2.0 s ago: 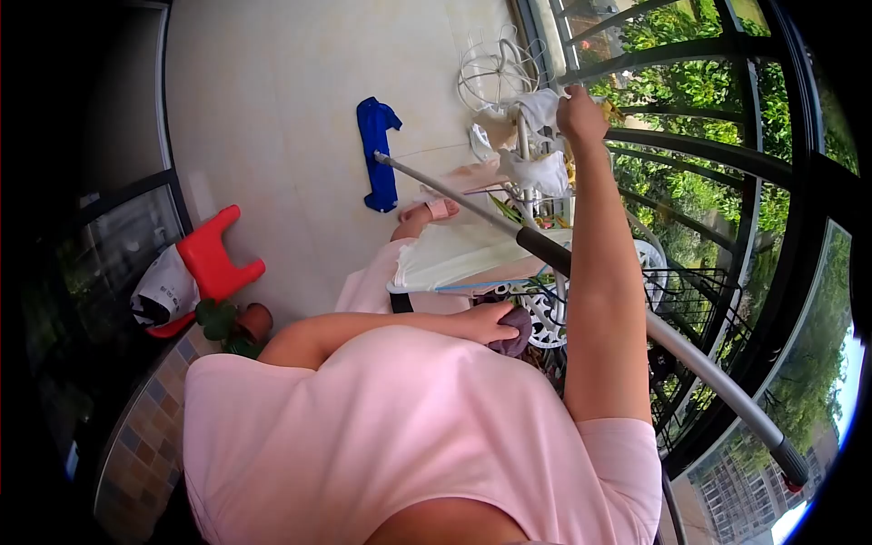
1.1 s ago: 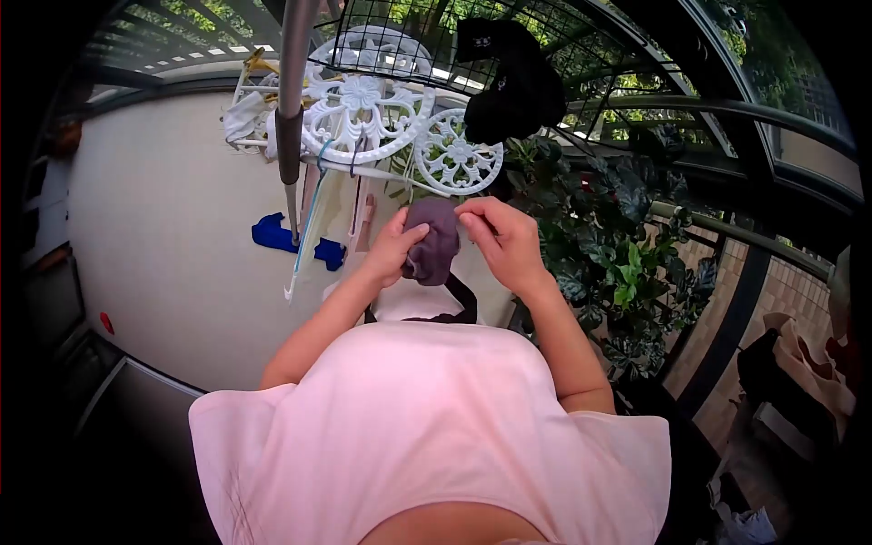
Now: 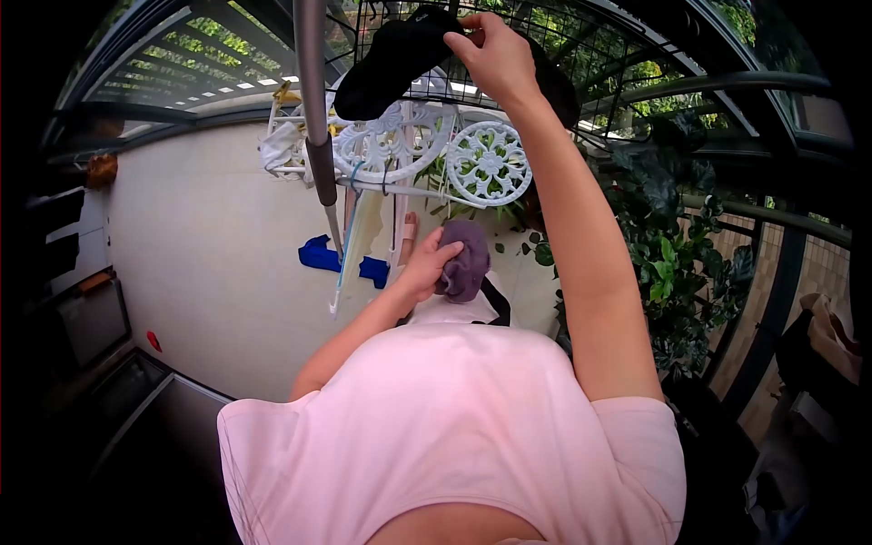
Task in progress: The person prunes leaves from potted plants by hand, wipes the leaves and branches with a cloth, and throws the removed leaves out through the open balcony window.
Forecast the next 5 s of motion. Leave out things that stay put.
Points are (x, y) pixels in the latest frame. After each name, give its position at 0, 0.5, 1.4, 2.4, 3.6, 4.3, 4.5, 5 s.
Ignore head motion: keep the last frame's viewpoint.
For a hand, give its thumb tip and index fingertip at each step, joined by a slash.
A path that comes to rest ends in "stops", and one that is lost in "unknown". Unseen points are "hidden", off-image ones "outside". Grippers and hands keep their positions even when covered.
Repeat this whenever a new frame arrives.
purple cloth: (463, 259) (475, 260) (464, 265) (496, 254) (583, 292) (558, 297) (555, 299) (544, 287)
black sock: (395, 57) (385, 123) stops
left hand: (460, 244)/(463, 230) (471, 247)/(474, 235) (460, 252)/(463, 244) (500, 240)/(499, 238) (617, 315)/(630, 285) (593, 318)/(600, 306) (579, 325)/(590, 313) (549, 296)/(560, 267)
right hand: (457, 38)/(466, 24) (566, 228)/(564, 223) (569, 199)/(571, 195) (610, 278)/(631, 240) (613, 242)/(602, 218) (592, 240)/(590, 239) (588, 239)/(588, 238) (577, 239)/(577, 239)

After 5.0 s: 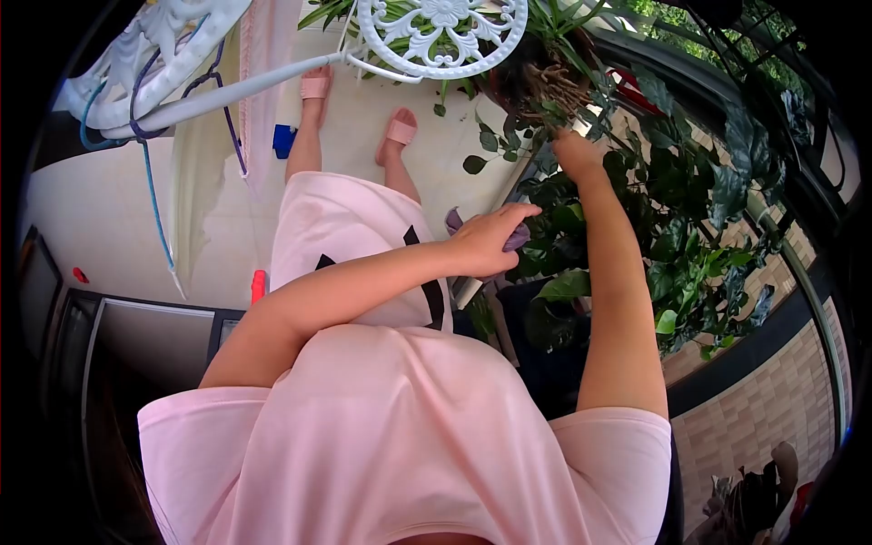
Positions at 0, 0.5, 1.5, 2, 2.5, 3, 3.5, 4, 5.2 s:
purple cloth: (504, 237) (485, 232) (463, 226) (459, 224) (444, 234) (410, 326) (297, 451) hidden hidden
leafy green sprig: (514, 132) (531, 109) (538, 114) (557, 106) (513, 109) (428, 271) (153, 447) hidden hidden
left hand: (508, 255)/(536, 210) (490, 249)/(507, 216) (468, 236)/(484, 206) (463, 235)/(479, 205) (452, 241)/(468, 207) (433, 306)/(450, 262) (242, 457)/(222, 414) unknown
right hand: (561, 147)/(559, 147) (563, 139)/(563, 140) (567, 146)/(566, 144) (567, 149)/(573, 145) (547, 147)/(543, 155) (493, 342)/(485, 355) (253, 468)/(237, 463) unknown

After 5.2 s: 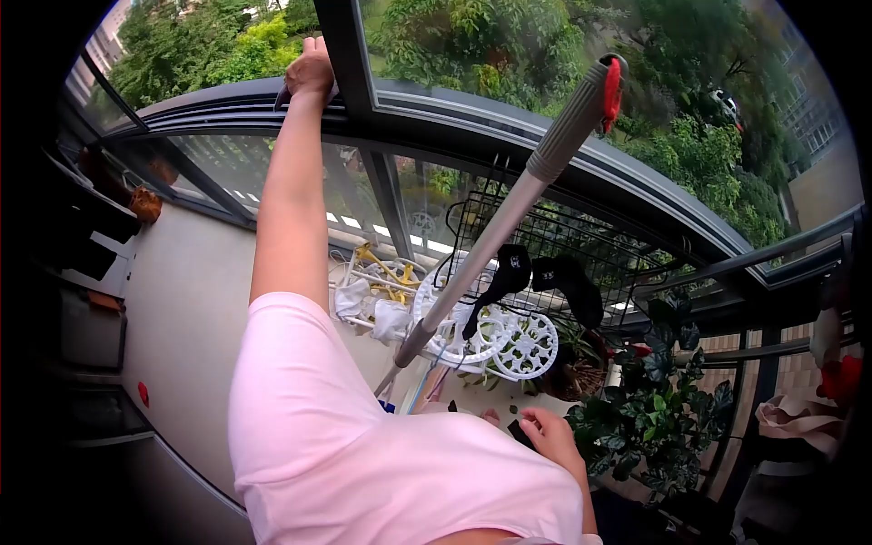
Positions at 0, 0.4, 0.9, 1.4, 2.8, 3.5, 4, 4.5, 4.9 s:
purple cloth: (285, 94) (272, 107) (467, 437) (473, 447) (477, 440) (497, 446) (500, 447) (499, 448) (507, 447)
left hand: (329, 53)/(323, 46) (235, 91)/(242, 83) (448, 404)/(454, 398) (467, 426)/(469, 426) (475, 421)/(474, 422) (497, 431)/(496, 432) (500, 431)/(499, 433) (499, 431)/(498, 434) (509, 431)/(508, 432)
right hand: (525, 424)/(527, 414) (540, 435)/(539, 434) (572, 406)/(575, 401) (605, 440)/(607, 421) (589, 416)/(587, 418) (598, 410)/(596, 411) (598, 410)/(596, 410) (597, 410)/(595, 410) (598, 428)/(596, 428)

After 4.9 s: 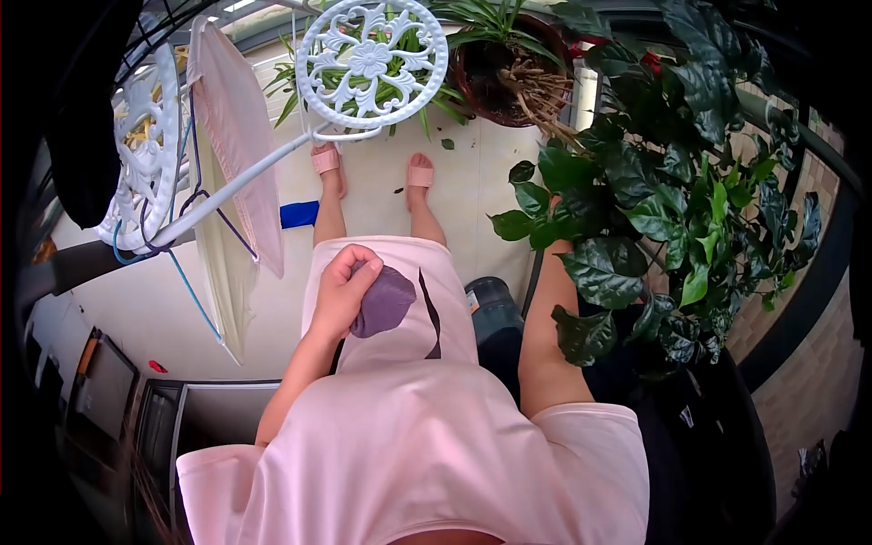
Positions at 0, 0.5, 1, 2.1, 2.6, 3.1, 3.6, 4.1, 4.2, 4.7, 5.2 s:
purple cloth: (383, 300) (484, 279) (658, 235) (669, 238) (670, 243) (645, 242) (505, 319) (350, 420) (323, 434) (214, 465) (210, 450)
thin bare twig: hidden hidden hidden hidden hidden (578, 301) (613, 312) (502, 260) (484, 250) (150, 531) (85, 442)
left hand: (377, 262)/(377, 264) (545, 326)/(571, 300) (697, 235)/(719, 189) (712, 248)/(757, 213) (707, 253)/(754, 215) (682, 249)/(711, 189) (537, 308)/(565, 250) (326, 410)/(290, 380) (291, 428)/(256, 403) (180, 469)/(176, 456) (187, 456)/(186, 448)
right hand: (577, 186)/(573, 183) (535, 211)/(534, 206) (522, 247)/(518, 242) (576, 219)/(576, 204) (533, 240)/(529, 228) (560, 302)/(557, 299) (612, 319)/(609, 320) (502, 269)/(498, 273) (484, 274)/(484, 273) (155, 530)/(157, 524) (79, 449)/(87, 438)

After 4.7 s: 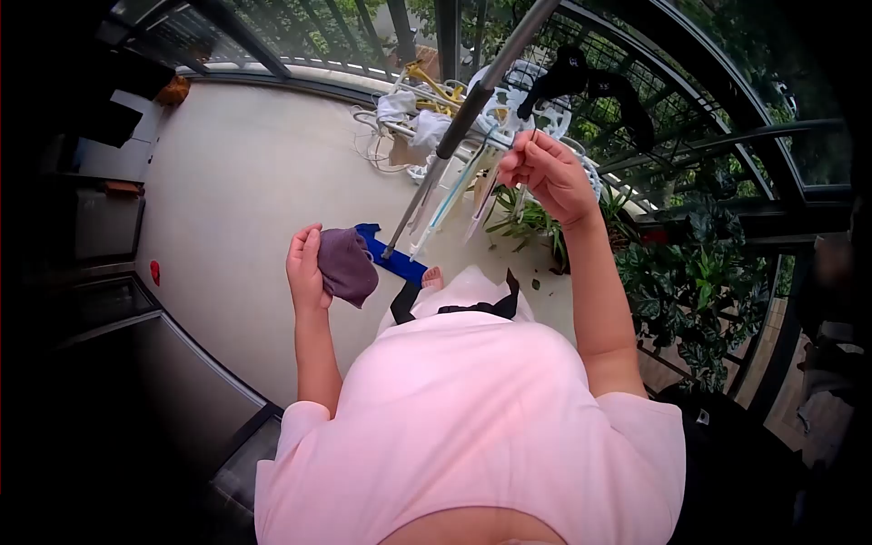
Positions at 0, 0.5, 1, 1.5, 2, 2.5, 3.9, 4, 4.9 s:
purple cloth: (346, 266) (302, 280) (318, 262) (425, 199) (548, 311) (612, 374) (586, 338) (595, 341) (605, 343)
thin bare twig: (533, 138) (327, 98) outside hidden hidden hidden hidden hidden hidden
left hand: (314, 231)/(320, 225) (264, 263)/(270, 260) (278, 248)/(285, 245) (400, 181)/(421, 170) (511, 274)/(517, 257) (611, 342)/(618, 329) (631, 300)/(638, 308) (631, 300)/(640, 309) (639, 320)/(642, 331)
right hand: (533, 142)/(518, 146) (307, 88)/(315, 104) outside (413, 211)/(416, 187) (548, 307)/(552, 291) (617, 366)/(620, 362) (609, 325)/(611, 321) (615, 332)/(619, 326) (598, 350)/(612, 342)

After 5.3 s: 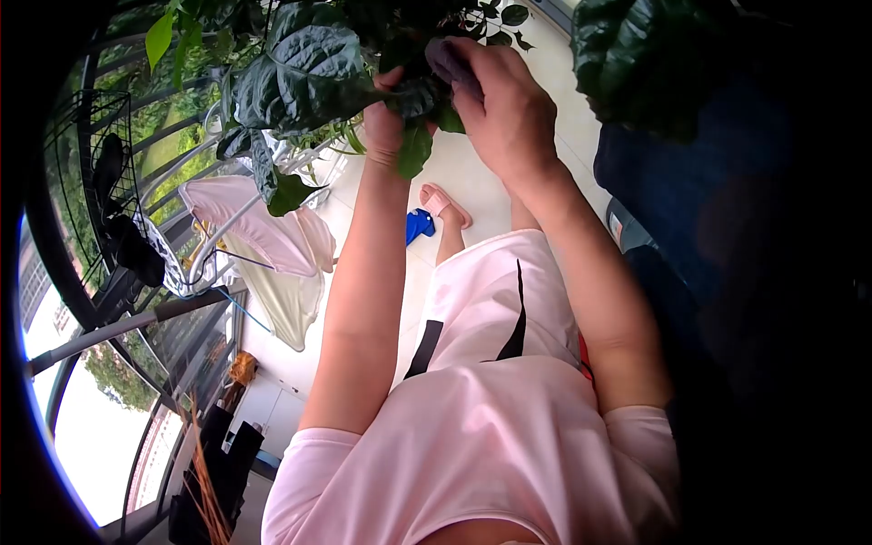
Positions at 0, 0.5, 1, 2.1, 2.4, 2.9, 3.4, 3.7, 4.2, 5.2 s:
purple cloth: (452, 64) (418, 136) (478, 76) (500, 87) (423, 133) (426, 68) (456, 121) (426, 94) (504, 146) (605, 123)
left hand: (392, 71)/(419, 58) (383, 70)/(441, 56) (386, 55)/(419, 38) (383, 62)/(423, 40) (382, 67)/(425, 49) (378, 61)/(410, 43) (379, 64)/(419, 49) (389, 61)/(426, 44) (367, 59)/(404, 40) (536, 41)/(465, 14)
right hand: (464, 86)/(459, 48) (441, 166)/(433, 137) (481, 89)/(480, 60) (498, 96)/(502, 69) (439, 155)/(429, 120) (439, 86)/(430, 56) (464, 135)/(459, 108) (449, 109)/(445, 92) (507, 145)/(497, 126) (621, 113)/(613, 94)

